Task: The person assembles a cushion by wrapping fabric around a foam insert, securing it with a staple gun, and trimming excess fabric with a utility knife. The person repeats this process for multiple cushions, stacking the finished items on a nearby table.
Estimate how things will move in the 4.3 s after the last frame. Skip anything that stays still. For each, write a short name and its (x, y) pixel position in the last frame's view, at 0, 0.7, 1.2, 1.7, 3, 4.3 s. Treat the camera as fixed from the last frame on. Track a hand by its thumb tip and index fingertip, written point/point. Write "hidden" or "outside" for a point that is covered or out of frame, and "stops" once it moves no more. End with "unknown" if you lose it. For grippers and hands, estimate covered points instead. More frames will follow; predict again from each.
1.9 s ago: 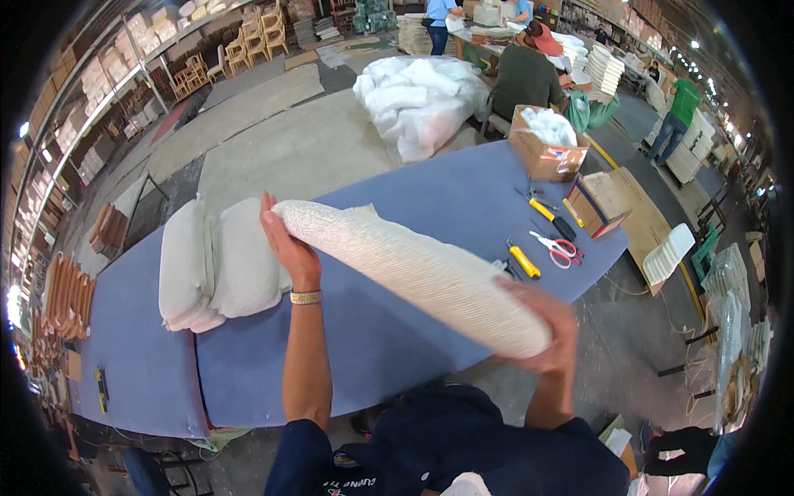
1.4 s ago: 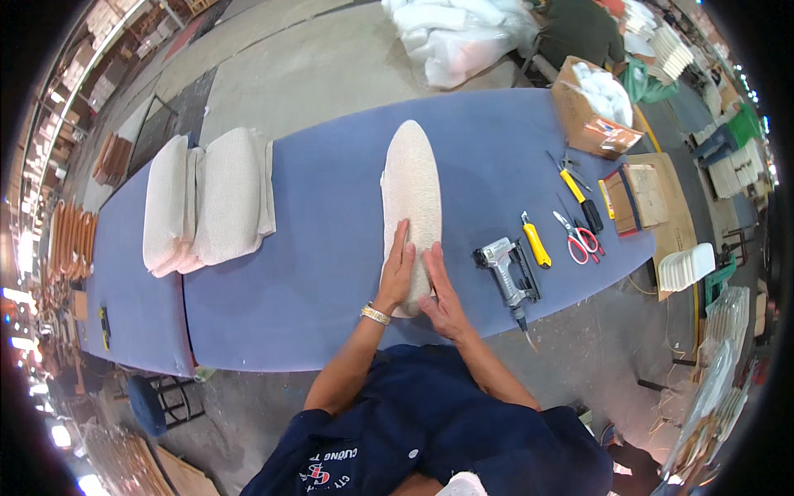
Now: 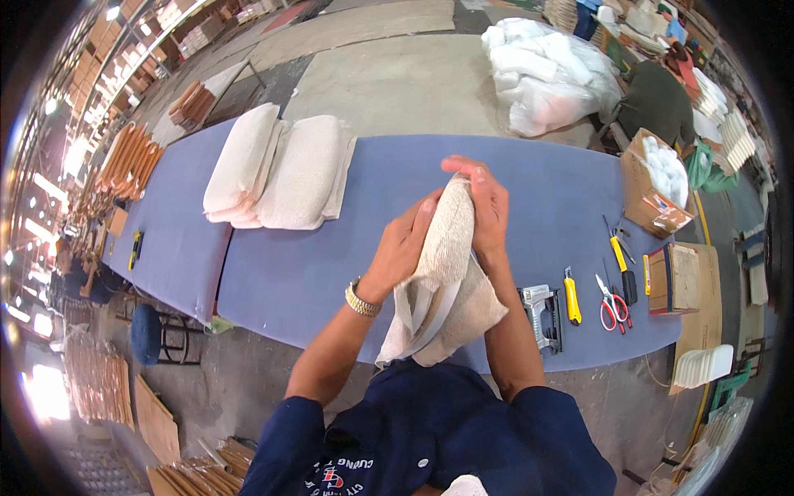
beige fabric-covered cushion: (443, 273) (461, 240) (453, 259) (427, 272) (381, 284) (427, 269)
left hand: (434, 204)/(445, 199) (457, 282)/(419, 228) (361, 305)/(378, 303) (270, 239)/(315, 233) (361, 222)/(374, 189) (436, 230)/(432, 203)
right hand: (482, 171)/(454, 163) (482, 141)/(460, 150) (499, 153)/(480, 171) (566, 247)/(553, 250) (419, 339)/(434, 335) (454, 219)/(451, 198)

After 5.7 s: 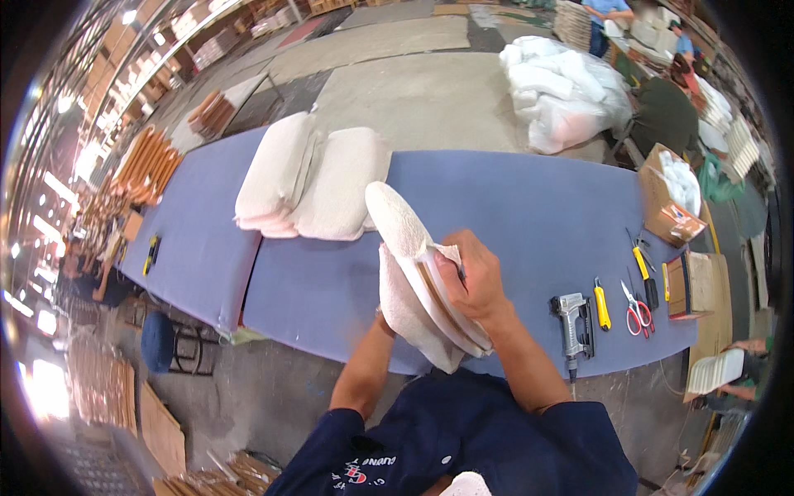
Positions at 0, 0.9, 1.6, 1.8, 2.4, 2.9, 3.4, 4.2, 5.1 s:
beige fabric-covered cushion: (419, 283) (470, 286) (493, 255) (488, 246) (483, 227) (471, 221) (477, 229) (495, 216) (485, 219)
silver pneumatic staple gun: (572, 325) (572, 325) (572, 325) (572, 325) (572, 325) (572, 325) (572, 325) (577, 288) (530, 226)
left hand: (372, 245)/(410, 230) (520, 220)/(522, 205) (509, 217)/(507, 223) (503, 214)/(503, 221) (524, 199)/(521, 226) (512, 198)/(518, 214) (512, 219)/(520, 212) (509, 225)/(520, 212) (498, 229)/(521, 206)
right hand: (435, 254)/(444, 249) (524, 224)/(515, 230) (510, 224)/(513, 232) (497, 231)/(505, 234) (514, 220)/(517, 228) (489, 231)/(496, 227) (498, 244)/(505, 244) (562, 285)/(578, 274) (522, 236)/(519, 204)

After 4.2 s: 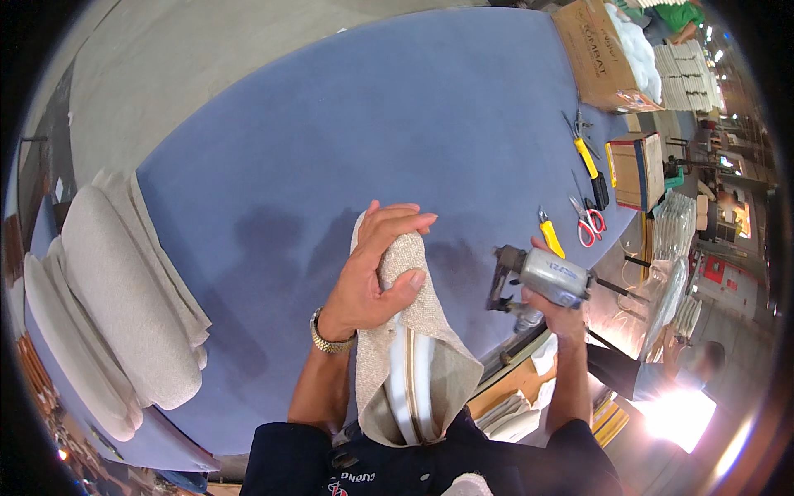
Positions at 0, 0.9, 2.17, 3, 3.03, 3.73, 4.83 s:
beige fabric-covered cushion: (407, 335) (394, 332) (370, 333) (376, 340) (376, 342) (367, 368) (346, 376)
silver pneumatic staple gun: (540, 280) (491, 317) (475, 307) (477, 298) (473, 293) (488, 260) (489, 276)
yellow-handled staple remover: (551, 236) (551, 236) (551, 236) (551, 236) (551, 236) (551, 236) (445, 262)
left hand: (423, 281)/(428, 222) (403, 290)/(428, 213) (381, 187)/(417, 228) (388, 180)/(420, 227) (388, 179)/(420, 225) (331, 206)/(341, 186) (497, 278)/(488, 264)
right hand: (522, 293)/(535, 249) (475, 344)/(443, 260) (442, 350)/(413, 245) (447, 330)/(411, 240) (446, 329)/(410, 239) (468, 289)/(478, 253) (549, 243)/(557, 224)

